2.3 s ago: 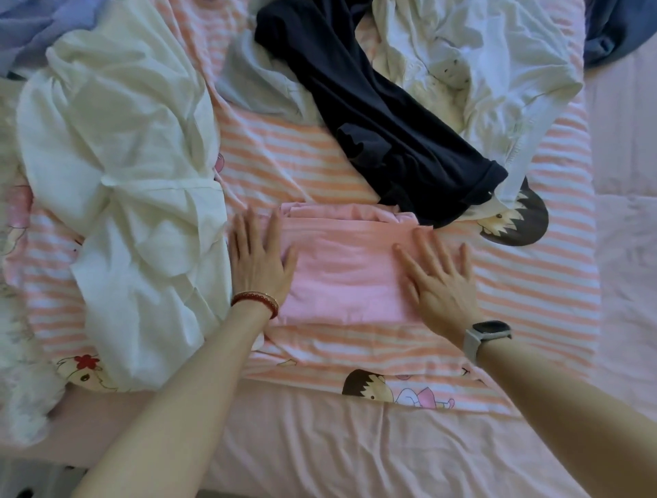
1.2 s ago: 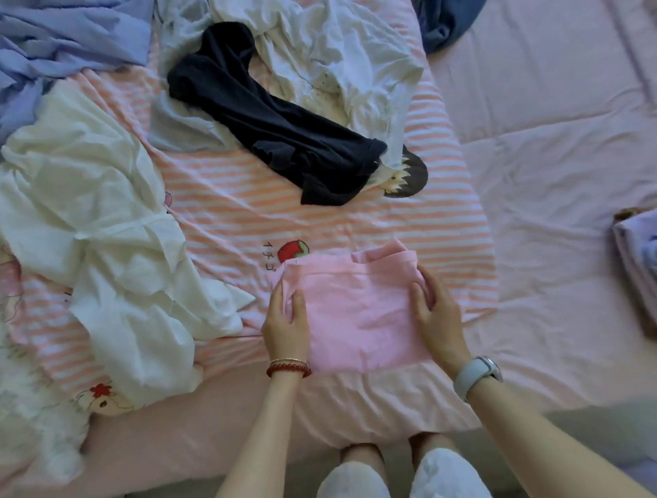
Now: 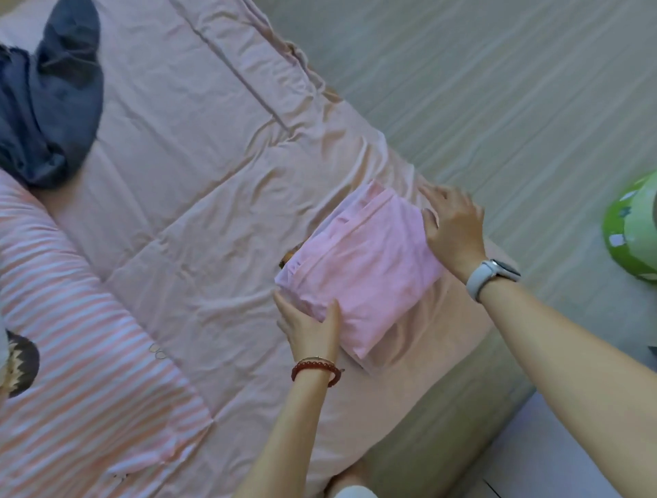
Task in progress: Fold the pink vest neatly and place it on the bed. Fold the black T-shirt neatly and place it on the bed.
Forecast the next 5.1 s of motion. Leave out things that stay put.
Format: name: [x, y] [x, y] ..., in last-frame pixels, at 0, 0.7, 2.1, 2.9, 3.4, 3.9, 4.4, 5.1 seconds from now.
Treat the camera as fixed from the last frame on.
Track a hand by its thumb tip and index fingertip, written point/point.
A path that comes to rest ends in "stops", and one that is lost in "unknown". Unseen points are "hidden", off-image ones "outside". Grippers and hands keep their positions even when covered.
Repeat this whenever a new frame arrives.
left hand: [331, 299]/[275, 286] [361, 299]/[340, 261] outside outside outside unknown
right hand: [426, 211]/[421, 190] [376, 248]/[375, 230] outside outside outside outside unknown

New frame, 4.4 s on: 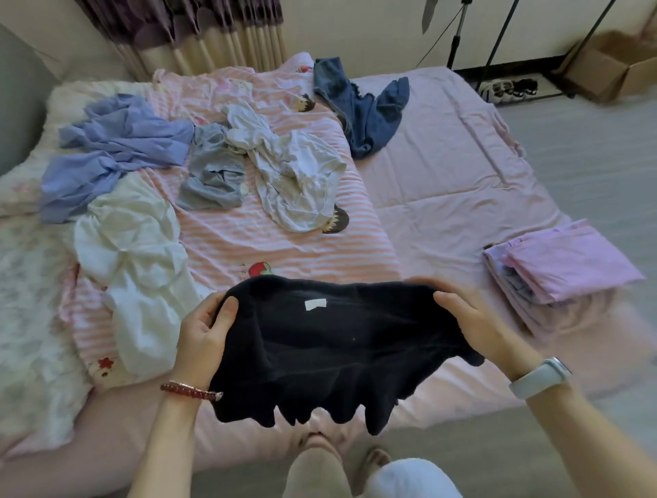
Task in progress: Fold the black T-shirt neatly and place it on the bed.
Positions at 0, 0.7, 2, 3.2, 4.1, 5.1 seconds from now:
black collared T-shirt: [334, 344] [311, 280] [310, 278] [316, 296] [312, 294] [325, 287]
left hand: [235, 295]/[247, 294] [233, 212]/[237, 211] [251, 353]/[251, 355] [273, 370]/[275, 378] [283, 325]/[275, 321] [324, 217]/[317, 212]
right hand: [430, 294]/[402, 289] [343, 192]/[344, 178] [386, 315]/[381, 319] [391, 331]/[390, 343] [380, 281]/[378, 278] [385, 229]/[384, 233]

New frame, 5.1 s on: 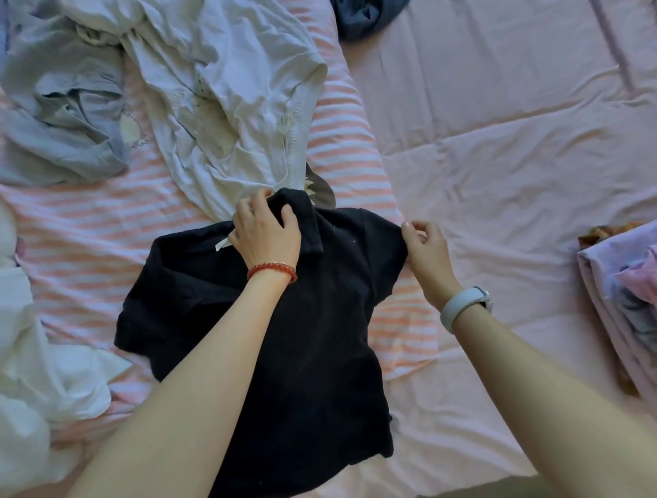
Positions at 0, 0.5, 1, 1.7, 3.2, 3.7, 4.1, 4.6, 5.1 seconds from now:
black collared T-shirt: [293, 344] [263, 347] [265, 340] [301, 357] [243, 355] [281, 364] [269, 380] [239, 355] outside
left hand: [281, 205]/[268, 190] [332, 306]/[317, 272] [334, 299]/[319, 256] [307, 305]/[297, 270] [146, 391]/[158, 362] [189, 489]/[218, 440] [197, 372]/[180, 334] [137, 335]/[140, 337] outside
right hand: [405, 223]/[402, 225] [381, 261]/[383, 270] [394, 264]/[387, 268] [407, 275]/[407, 263] [336, 329]/[328, 313] [409, 423]/[366, 401] [338, 327]/[331, 287] [336, 285]/[335, 278] [230, 89]/[236, 81]

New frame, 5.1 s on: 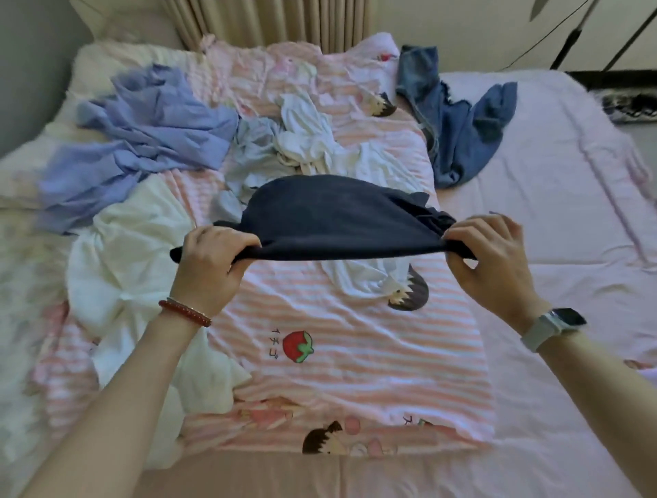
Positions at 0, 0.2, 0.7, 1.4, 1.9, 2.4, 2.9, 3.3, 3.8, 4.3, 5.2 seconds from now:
black collared T-shirt: [328, 221] [336, 301] [337, 325] [329, 324] [331, 323] [337, 319] [299, 312] [291, 324] [297, 310] [297, 327] [310, 391]
left hand: [251, 248]/[257, 239] [259, 360]/[273, 347] [246, 353]/[229, 366] [250, 340]/[235, 343] [264, 338]/[238, 333] [321, 343]/[308, 316] [256, 352]/[268, 345] [283, 337]/[254, 332] [291, 315]/[289, 314] [275, 338]/[266, 343] [293, 351]/[303, 348]
right hand: [449, 239]/[447, 234] [425, 344]/[417, 333] [438, 317]/[449, 318] [391, 331]/[383, 313] [400, 330]/[407, 324] [392, 331]/[399, 326] [279, 346]/[279, 320] [328, 330]/[320, 312] [330, 316]/[328, 290] [296, 328]/[287, 311] [340, 342]/[365, 305]

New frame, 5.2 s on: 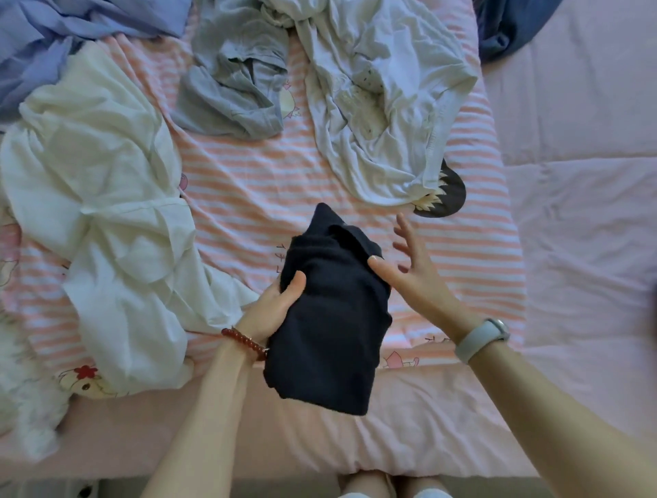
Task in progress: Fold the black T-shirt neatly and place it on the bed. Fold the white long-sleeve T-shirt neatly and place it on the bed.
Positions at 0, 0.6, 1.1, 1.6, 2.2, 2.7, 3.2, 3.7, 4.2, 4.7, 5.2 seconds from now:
black collared T-shirt: [331, 313] [375, 362] [453, 361] outside outside outside stops
white long-sleeve T-shirt: [380, 92] [380, 92] [380, 92] [380, 92] [380, 92] [380, 92] [380, 92] [380, 92] [379, 91] [417, 122] [476, 173]
left hand: [306, 268]/[318, 264] [362, 355]/[353, 329] [409, 316]/[409, 291] outside outside outside outside [383, 269]/[363, 238] [346, 280]/[333, 247] [387, 254]/[387, 239] [561, 230]/[556, 218]
right hand: [366, 255]/[395, 209] [391, 331]/[388, 313] [486, 315]/[477, 313] outside outside outside outside [493, 265]/[484, 238] [406, 184]/[414, 184] [504, 290]/[511, 304] [616, 352]/[648, 366]

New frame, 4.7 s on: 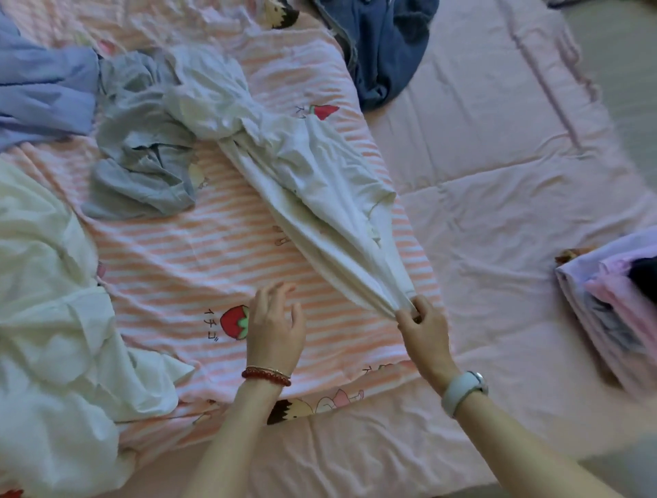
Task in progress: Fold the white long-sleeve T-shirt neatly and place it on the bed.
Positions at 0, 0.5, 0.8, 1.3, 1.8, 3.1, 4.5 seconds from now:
white long-sleeve T-shirt: [298, 180] [353, 211] [374, 230] [402, 249] [419, 128] [426, 414] [313, 295]
left hand: [292, 301]/[292, 287] [441, 247]/[439, 235] [464, 276]/[470, 233] [484, 212]/[471, 214] outside unknown
right hand: [399, 312]/[408, 323] [514, 343]/[537, 351] [542, 354]/[550, 366] [566, 295]/[564, 292] outside unknown

